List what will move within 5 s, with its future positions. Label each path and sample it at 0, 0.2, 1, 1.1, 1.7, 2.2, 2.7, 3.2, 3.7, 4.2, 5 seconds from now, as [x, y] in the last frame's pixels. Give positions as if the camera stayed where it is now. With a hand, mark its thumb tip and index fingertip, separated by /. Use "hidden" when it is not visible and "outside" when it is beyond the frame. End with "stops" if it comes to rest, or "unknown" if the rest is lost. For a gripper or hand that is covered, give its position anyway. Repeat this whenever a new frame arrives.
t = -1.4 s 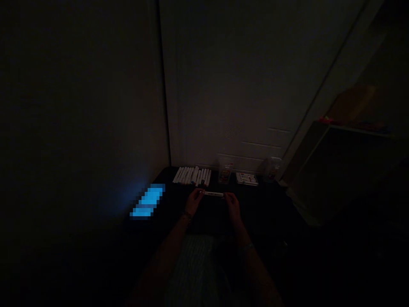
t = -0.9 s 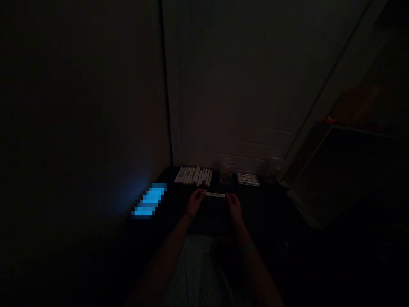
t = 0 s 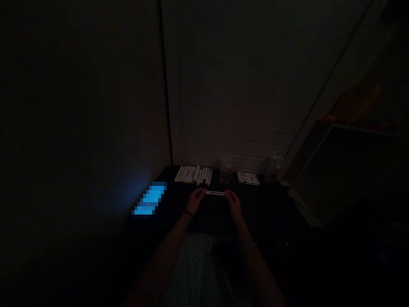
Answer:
white marker pen: [215, 193] [216, 194] [218, 194] [218, 194] [218, 194] [219, 195] [219, 196] [219, 198] [221, 199] stops
left hand: [206, 191]/[207, 191] [207, 192]/[209, 192] [208, 193]/[209, 192] [208, 193]/[209, 192] [209, 193]/[210, 193] [209, 193]/[210, 196] [211, 195]/[212, 196] [215, 199]/[215, 202] [218, 200]/[215, 206] [215, 198]/[214, 206] [219, 203]/[219, 205]

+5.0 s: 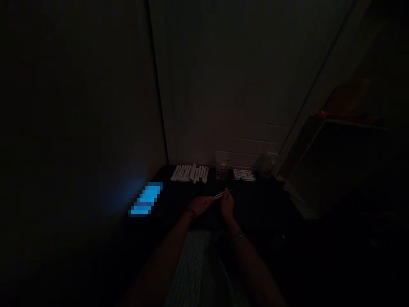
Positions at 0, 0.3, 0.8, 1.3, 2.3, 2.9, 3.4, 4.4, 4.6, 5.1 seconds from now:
white marker pen: [219, 195] [236, 195] [224, 189] [223, 194] [216, 196] stops
left hand: [214, 200]/[215, 203] [210, 195]/[210, 202] [213, 201]/[212, 199] [212, 200]/[212, 199] [212, 202]/[214, 202] [212, 202]/[213, 202] [212, 203]/[214, 203] [211, 198]/[212, 196] stops
right hand: [225, 191]/[220, 196] [241, 192]/[235, 193] [233, 189]/[227, 190] [231, 192]/[225, 193] [223, 190]/[217, 196] [223, 191]/[217, 197] [223, 191]/[216, 197] [232, 191]/[225, 189] stops

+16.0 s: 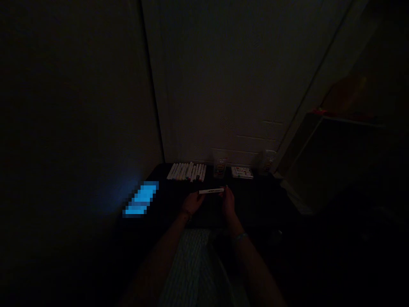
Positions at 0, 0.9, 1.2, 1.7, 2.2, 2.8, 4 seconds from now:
left hand: [205, 194]/[205, 196] [206, 193]/[206, 194] [205, 193]/[205, 191] [204, 191]/[204, 191] [198, 186]/[199, 188] [201, 188]/[201, 189] [196, 184]/[199, 187]

